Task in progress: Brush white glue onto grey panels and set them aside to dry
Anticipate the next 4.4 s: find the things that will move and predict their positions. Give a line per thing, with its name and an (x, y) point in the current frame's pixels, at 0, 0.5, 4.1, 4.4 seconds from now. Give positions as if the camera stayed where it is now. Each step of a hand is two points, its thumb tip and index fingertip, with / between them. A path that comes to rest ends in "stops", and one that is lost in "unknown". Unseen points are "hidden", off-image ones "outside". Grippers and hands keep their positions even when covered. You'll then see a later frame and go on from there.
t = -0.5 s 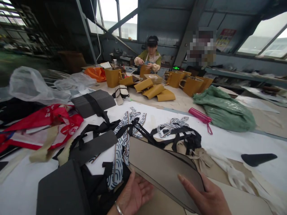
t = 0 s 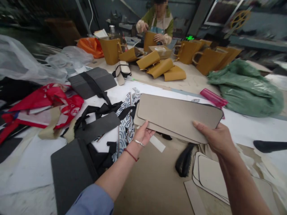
stack of beige panels: (177, 118) (172, 131) stops
grey panel: (99, 127) (99, 127) outside outside
left hand: (150, 123)/(151, 124) (58, 174)/(44, 176) outside/(190, 210) outside
right hand: (196, 123)/(198, 119) (133, 167)/(135, 166) outside outside

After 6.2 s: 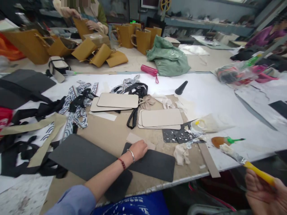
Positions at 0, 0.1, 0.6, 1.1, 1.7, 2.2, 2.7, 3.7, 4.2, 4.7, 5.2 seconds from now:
grey panel: (149, 162) (149, 162) (149, 162) (149, 162) (146, 156) (147, 155) (149, 148) (145, 149) (146, 149) (145, 149) (148, 149)
yellow-handled glue brush: (249, 165) (254, 168) (245, 154) (246, 152) (218, 151) (216, 163) (186, 151) (157, 141) (168, 143) (165, 144) (136, 143)
small brown cardboard strip: (141, 141) (140, 140) (145, 134) (180, 111) stops
left hand: (146, 147)/(146, 149) (141, 143)/(145, 143) (146, 132)/(146, 133) (183, 113)/(180, 107) (147, 161)/(151, 147) (147, 148)/(146, 147) (134, 161)/(139, 154) (126, 158)/(129, 151) (126, 151)/(124, 147) (127, 166)/(133, 158) (128, 165)/(133, 158)
right hand: (268, 174)/(262, 174) (265, 172)/(262, 172) (256, 157)/(252, 157) (256, 152)/(250, 153) (224, 153)/(221, 152) (223, 166)/(220, 164) (190, 152)/(189, 151) (160, 140)/(161, 141) (173, 144)/(172, 145) (169, 143)/(168, 144) (139, 142)/(140, 142)

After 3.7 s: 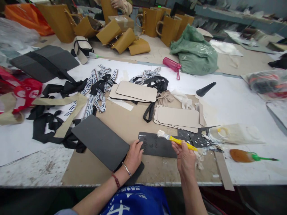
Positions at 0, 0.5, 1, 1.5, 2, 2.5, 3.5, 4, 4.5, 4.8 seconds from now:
yellow-handled glue brush: (176, 140) (185, 145) (182, 144) (153, 137) (189, 147) (192, 149) (197, 153) (177, 154) (161, 155) (197, 164)
left hand: (141, 150)/(143, 143) (139, 142)/(137, 138) (140, 157)/(146, 151) (141, 156)/(146, 151) (140, 157)/(146, 151) (140, 158)/(145, 151) (140, 159)/(144, 153) (138, 161)/(142, 154) (136, 163)/(141, 157) (135, 163)/(141, 157)
right hand: (181, 141)/(180, 141) (191, 147)/(188, 147) (188, 145)/(186, 146) (157, 137)/(156, 137) (192, 146)/(188, 147) unknown

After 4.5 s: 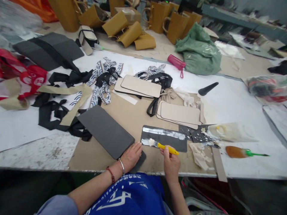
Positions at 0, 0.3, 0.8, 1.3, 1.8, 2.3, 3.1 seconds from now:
yellow-handled glue brush: (163, 147) (196, 156) (177, 147) (158, 138) (157, 130) (199, 150) (201, 156)
left hand: (139, 153)/(143, 148) (139, 153)/(143, 149) (139, 154)/(143, 147) (138, 153)/(144, 147) (138, 153)/(144, 147) (141, 153)/(144, 147) (145, 134)/(145, 135)
right hand: (166, 148)/(164, 148) (199, 157)/(194, 160) unknown

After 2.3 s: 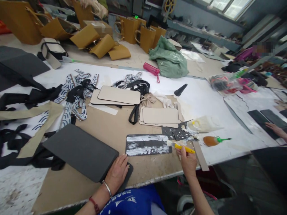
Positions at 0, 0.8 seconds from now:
yellow-handled glue brush: (181, 148) (184, 153)
left hand: (127, 165)/(130, 158) (129, 143)/(130, 145)
right hand: (184, 147)/(181, 151) (185, 154)/(181, 157)

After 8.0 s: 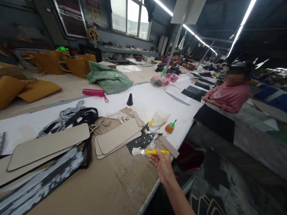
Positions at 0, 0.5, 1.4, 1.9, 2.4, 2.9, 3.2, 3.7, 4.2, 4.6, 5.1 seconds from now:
yellow-handled glue brush: (151, 152) (155, 156) (149, 157) (108, 174) (129, 160) (141, 158) (107, 197) (151, 163) (126, 175) (117, 178) (133, 159)
right hand: (156, 150)/(154, 152) (161, 155)/(158, 156) (152, 154)/(152, 155) (108, 171)/(110, 172) (129, 157)/(131, 160) (141, 158)/(142, 159) (107, 196)/(110, 193) (151, 162)/(153, 167) (125, 176)/(128, 173) (114, 181)/(119, 176) (132, 160)/(133, 162)

